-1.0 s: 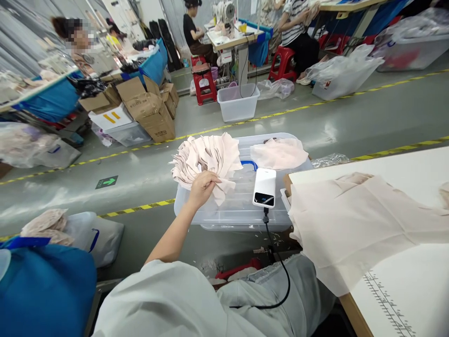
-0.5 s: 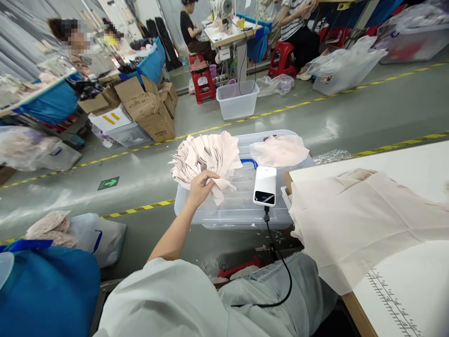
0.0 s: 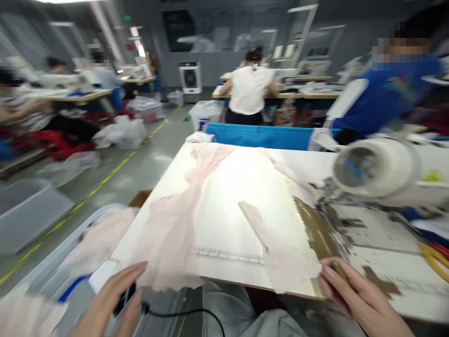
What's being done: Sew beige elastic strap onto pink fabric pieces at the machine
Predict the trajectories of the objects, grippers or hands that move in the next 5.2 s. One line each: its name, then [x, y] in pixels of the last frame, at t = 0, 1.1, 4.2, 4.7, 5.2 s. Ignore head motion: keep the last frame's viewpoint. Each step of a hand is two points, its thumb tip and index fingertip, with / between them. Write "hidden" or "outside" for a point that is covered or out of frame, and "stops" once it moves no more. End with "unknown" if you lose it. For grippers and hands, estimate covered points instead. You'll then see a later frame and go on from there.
pink fabric piece: [284, 257] outside [344, 281] [345, 282] [351, 279]
wooden-handled awl: [338, 270] outside hidden hidden outside
left hand: [149, 295]/[159, 265] outside/[382, 336] [346, 237]/[339, 218] [346, 232]/[338, 214] [343, 232]/[337, 214]
right hand: [343, 268]/[338, 283] outside unknown

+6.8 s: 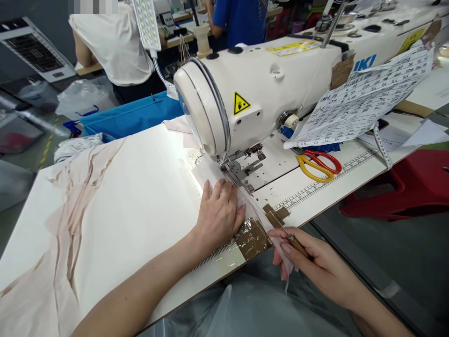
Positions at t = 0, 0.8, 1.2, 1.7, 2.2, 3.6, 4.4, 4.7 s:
pink fabric piece: [242, 199] [255, 215] [259, 220] [254, 219] [251, 214] [251, 210] [227, 191] [225, 190]
wooden-handled awl: [295, 242] [291, 242] [302, 253] [311, 257] [316, 258] [274, 217] [243, 186] [240, 186]
left hand: [254, 201]/[248, 186] [237, 189]/[241, 181] [240, 192]/[241, 182] [234, 189]/[238, 177] [242, 197]/[245, 183] [231, 174]/[231, 178] [232, 175]/[230, 175] [232, 175]/[229, 175]
right hand: [291, 241]/[277, 234] [287, 242]/[275, 237] [297, 248]/[287, 251] [308, 250]/[295, 247] [312, 253]/[299, 248] [283, 220]/[271, 213] [254, 192]/[247, 186] [254, 195]/[247, 184]

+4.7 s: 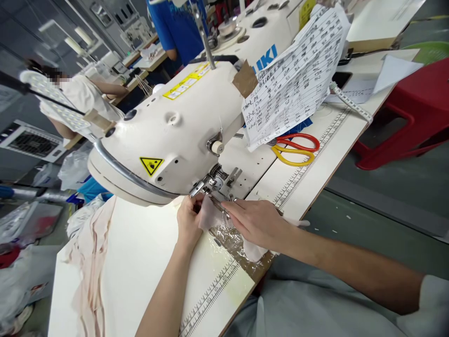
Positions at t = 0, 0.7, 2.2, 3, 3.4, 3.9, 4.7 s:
pink fabric piece: [215, 218] [218, 221] [270, 267] [272, 290] [269, 256] [255, 251] [248, 249]
wooden-handled awl: [227, 208] [232, 206] [293, 270] [279, 259] [293, 243] [265, 231] [256, 226]
left hand: [218, 199]/[216, 199] [219, 203]/[224, 200] [221, 215]/[229, 199] [221, 210]/[227, 198] [225, 214]/[234, 201] [219, 210]/[229, 199] [224, 215]/[233, 204]
right hand: [243, 212]/[234, 203] [249, 212]/[242, 205] [297, 269]/[289, 269] [282, 262]/[275, 261] [292, 243]/[282, 236] [273, 231]/[264, 230] [264, 225]/[254, 224]

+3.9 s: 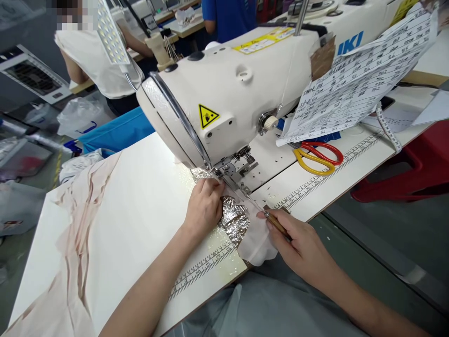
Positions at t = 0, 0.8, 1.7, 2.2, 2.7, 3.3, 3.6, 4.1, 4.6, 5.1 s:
pink fabric piece: [255, 236] [249, 233] [232, 233] [230, 211] [222, 206] [222, 204] [221, 205] [223, 203] [225, 202] [228, 207]
wooden-handled awl: [272, 220] [263, 214] [242, 237] [258, 206] [240, 192] [239, 191] [239, 191] [239, 185] [244, 184] [242, 189]
left hand: [227, 191]/[238, 183] [231, 196]/[242, 189] [233, 191]/[234, 182] [225, 181]/[229, 182] [225, 181]/[229, 181] [225, 180]/[229, 181] [225, 179]/[229, 181] [221, 183]/[224, 179] [221, 181]/[222, 181] [225, 185]/[232, 186]
right hand: [281, 222]/[270, 220] [272, 214]/[261, 212] [261, 235]/[242, 237] [271, 211]/[260, 205] [253, 198]/[251, 190] [253, 196]/[248, 190] [252, 195]/[246, 190] [252, 197]/[246, 192] [253, 197]/[248, 195] [262, 205]/[251, 194]

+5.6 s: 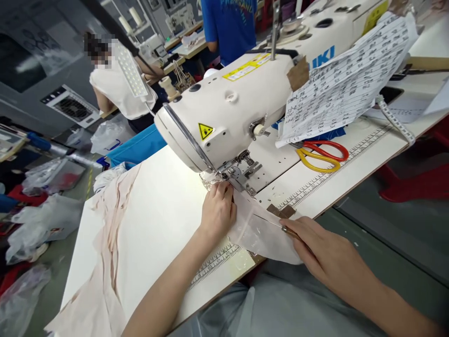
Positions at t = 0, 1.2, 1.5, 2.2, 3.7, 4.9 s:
pink fabric piece: [260, 230] [253, 228] [253, 227] [250, 222] [246, 210] [219, 191]
wooden-handled awl: [286, 229] [276, 229] [271, 227] [265, 222] [288, 202] [286, 208]
left hand: [240, 198]/[246, 187] [244, 201]/[243, 183] [246, 204]/[244, 185] [249, 206]/[248, 188] [249, 209]/[251, 193] [253, 207]/[249, 190]
right hand: [306, 233]/[291, 223] [298, 231]/[280, 220] [293, 227]/[283, 230] [287, 222]/[273, 223] [293, 204]/[286, 204] [292, 208]/[285, 193]

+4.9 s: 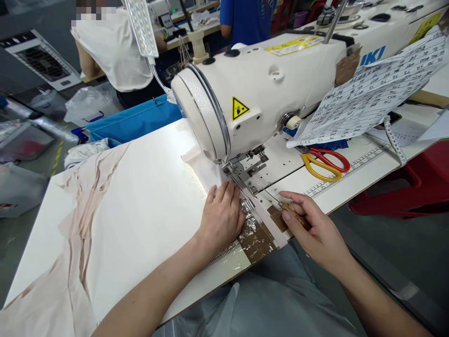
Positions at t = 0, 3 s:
pink fabric piece: [221, 183] [189, 172]
wooden-handled awl: [289, 210] [232, 225]
left hand: [252, 204]/[249, 186] [73, 300]/[87, 292]
right hand: [296, 210]/[289, 194] [226, 230]/[221, 226]

